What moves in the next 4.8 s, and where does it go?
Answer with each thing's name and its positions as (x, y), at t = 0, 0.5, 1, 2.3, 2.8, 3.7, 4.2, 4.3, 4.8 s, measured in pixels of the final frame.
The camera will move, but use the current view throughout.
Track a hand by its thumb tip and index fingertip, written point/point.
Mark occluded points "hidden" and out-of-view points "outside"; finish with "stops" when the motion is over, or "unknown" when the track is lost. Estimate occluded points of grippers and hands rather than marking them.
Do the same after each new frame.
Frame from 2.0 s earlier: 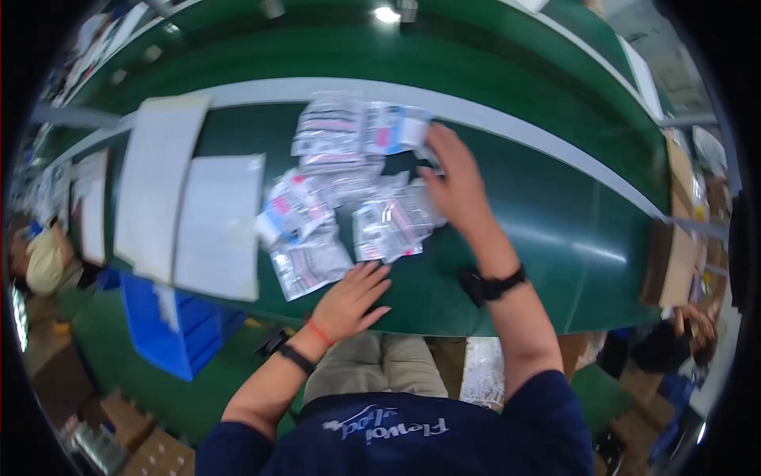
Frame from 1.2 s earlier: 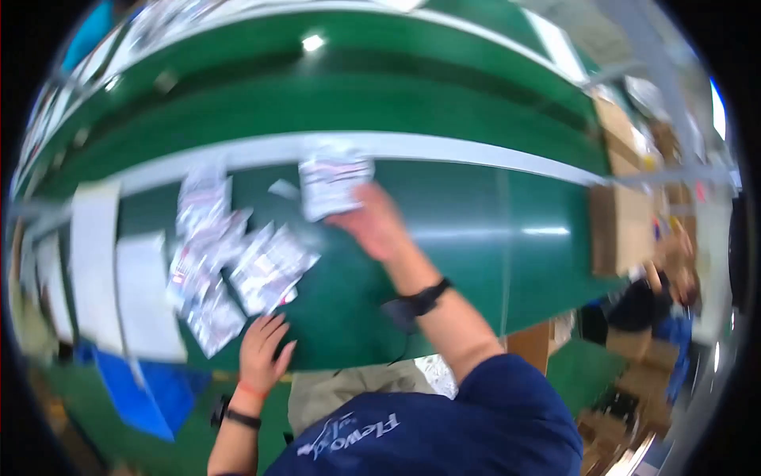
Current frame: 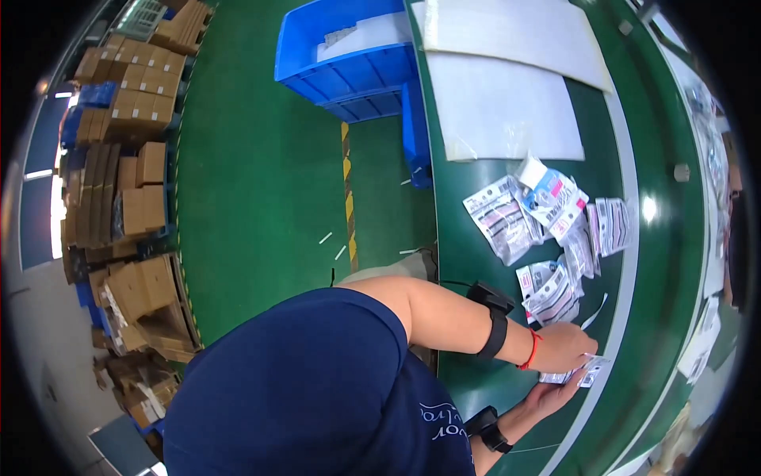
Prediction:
printed plastic charger pouch: (575, 371) (578, 366) (578, 358) (562, 342) (545, 350) stops
left hand: (581, 363)/(583, 353) (443, 169)/(443, 159) (434, 163)/(441, 151) (550, 339)/(555, 325) (544, 338)/(543, 333) (550, 342)/(529, 349) (545, 340)/(530, 347) (544, 341)/(530, 347) (543, 339)/(525, 344)
right hand: (583, 372)/(582, 354) (582, 374)/(584, 364) (566, 373)/(571, 374) (544, 346)/(547, 335) (538, 387)/(538, 383) (529, 355)/(540, 358) (532, 352)/(539, 356) (534, 352)/(540, 356) (526, 353)/(533, 353)

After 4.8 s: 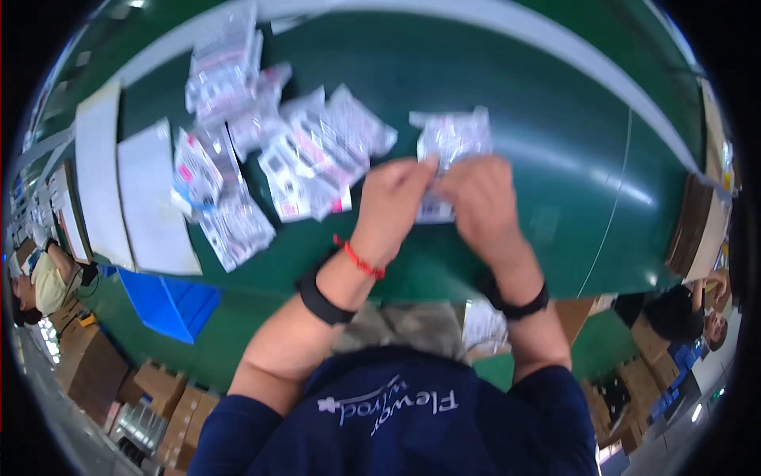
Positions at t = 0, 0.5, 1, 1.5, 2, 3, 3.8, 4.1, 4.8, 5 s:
printed plastic charger pouch: (452, 155) (451, 161) (458, 155) (400, 149) (154, 200) (165, 203) stops
left hand: (431, 160)/(436, 189) (438, 160)/(444, 181) (446, 158)/(449, 181) (405, 177)/(395, 205) (152, 209)/(155, 196) (159, 221)/(162, 217) (156, 204)/(169, 218) (157, 203)/(168, 220) (168, 205)/(174, 211) (165, 205)/(172, 217)
right hand: (446, 193)/(445, 187) (441, 188)/(440, 182) (445, 186)/(444, 180) (418, 197)/(413, 199) (162, 219)/(154, 219) (175, 226)/(165, 222) (174, 221)/(161, 222) (174, 220)/(161, 217) stops

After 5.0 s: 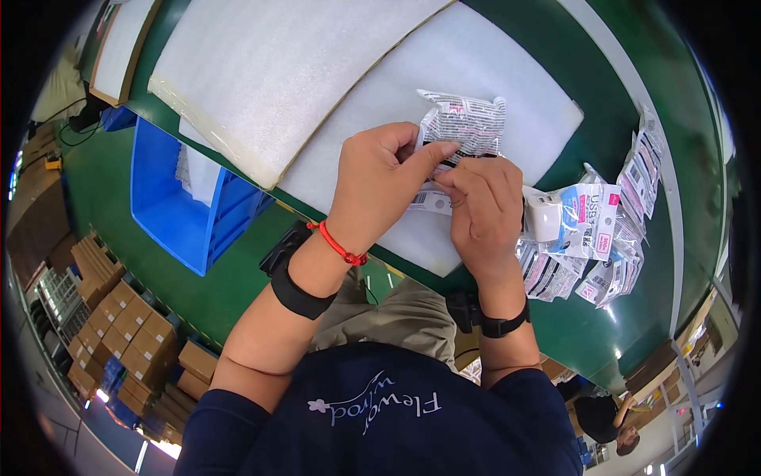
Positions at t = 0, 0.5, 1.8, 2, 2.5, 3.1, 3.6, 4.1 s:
left hand: (448, 149)/(426, 165) (451, 141)/(426, 166) (437, 143)/(426, 167) (438, 143)/(422, 169) (434, 145)/(428, 165) (439, 145)/(417, 171) (436, 138)/(410, 168) (445, 153)/(427, 167)
right hand: (447, 187)/(446, 177) (430, 185)/(434, 173) (437, 186)/(432, 178) (433, 185)/(431, 177) (433, 173)/(434, 167) (436, 177)/(434, 176) (435, 194)/(441, 178) (448, 192)/(447, 182)

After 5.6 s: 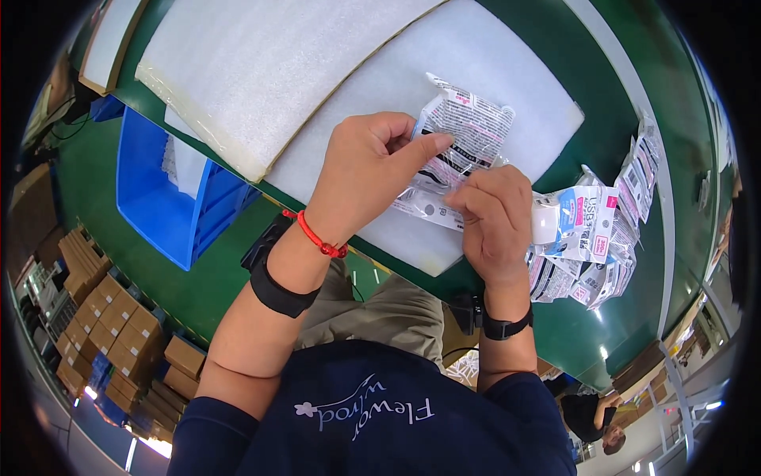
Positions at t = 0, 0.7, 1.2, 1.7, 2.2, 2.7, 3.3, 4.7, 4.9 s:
printed plastic charger pouch: (454, 152) (453, 154) (455, 160) (453, 160) (452, 166) (451, 163) (449, 163) (454, 167) (464, 170)
left hand: (444, 143)/(403, 167) (453, 155)/(409, 172) (450, 152)/(419, 163) (449, 152)/(426, 156) (447, 163)/(433, 153) (455, 155)/(437, 152) (453, 170)/(437, 158) (448, 180)/(432, 151) (452, 179)/(425, 153)
right hand: (458, 202)/(454, 195) (461, 191)/(460, 179) (463, 207)/(456, 199) (462, 213)/(469, 191) (461, 209)/(455, 201) (462, 229)/(453, 214) (460, 218)/(457, 200) (466, 221)/(465, 208) (473, 225)/(465, 213)

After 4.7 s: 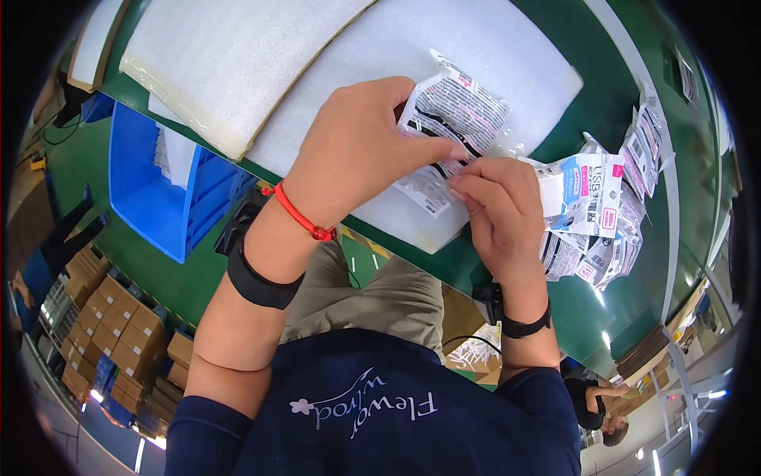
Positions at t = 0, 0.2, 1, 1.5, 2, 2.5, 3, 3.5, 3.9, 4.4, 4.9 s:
printed plastic charger pouch: (447, 136) (458, 139) (455, 137) (457, 136) (454, 132) (462, 130) (530, 135) (374, 66) (373, 147) (419, 119) (438, 126)
left hand: (441, 149)/(423, 120) (445, 148)/(416, 123) (448, 147)/(400, 135) (424, 183)/(436, 166) (462, 183)/(456, 165) (458, 111)/(442, 104) (604, 209)/(587, 175) (277, 52)/(288, 40) (283, 132)/(300, 122) (312, 71)/(346, 47) (409, 91)/(415, 49)
right hand: (462, 193)/(460, 178) (470, 197)/(461, 184) (474, 236)/(458, 210) (466, 237)/(451, 216) (483, 198)/(491, 180) (505, 178)/(490, 161) (565, 206)/(547, 151) (512, 146)/(505, 92) outside (564, 90)/(554, 40) (509, 194)/(526, 146)

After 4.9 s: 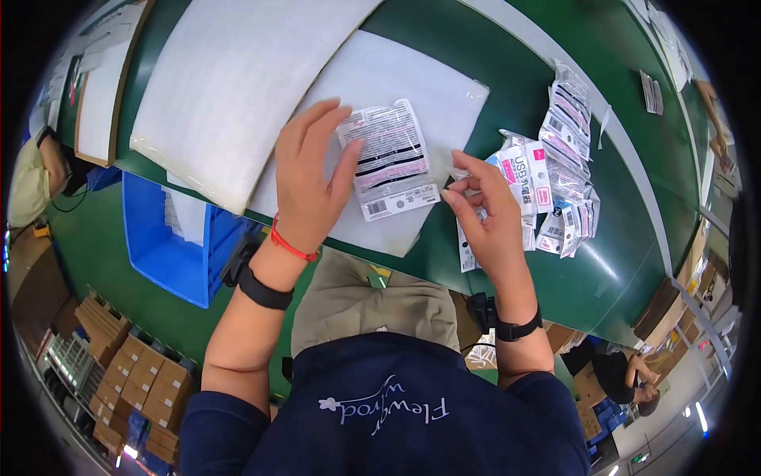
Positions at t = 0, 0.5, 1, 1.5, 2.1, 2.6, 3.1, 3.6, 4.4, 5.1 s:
printed plastic charger pouch: (388, 159) (384, 160) (402, 158) (395, 156) (448, 121) (612, 236) stops
thin white backing strip: (603, 125) (603, 125) (603, 125) (603, 125) (603, 125) (603, 125) (603, 125) (621, 121) hidden hidden
left hand: (355, 144)/(351, 114) (360, 192)/(350, 177) (366, 176)/(354, 174) (355, 177)/(344, 170) (347, 190)/(349, 156) (419, 216)/(433, 183) (442, 215)/(464, 183) (425, 215)/(441, 184) (413, 212)/(421, 159) (435, 240)/(443, 186)
right hand: (453, 198)/(456, 157) (427, 170)/(430, 159) (445, 161)/(449, 141) (439, 148)/(445, 119) (483, 173)/(506, 142) (599, 252)/(609, 252) (588, 137)/(609, 127) (608, 138)/(607, 136) (524, 318)/(524, 317) (591, 169)/(599, 141)

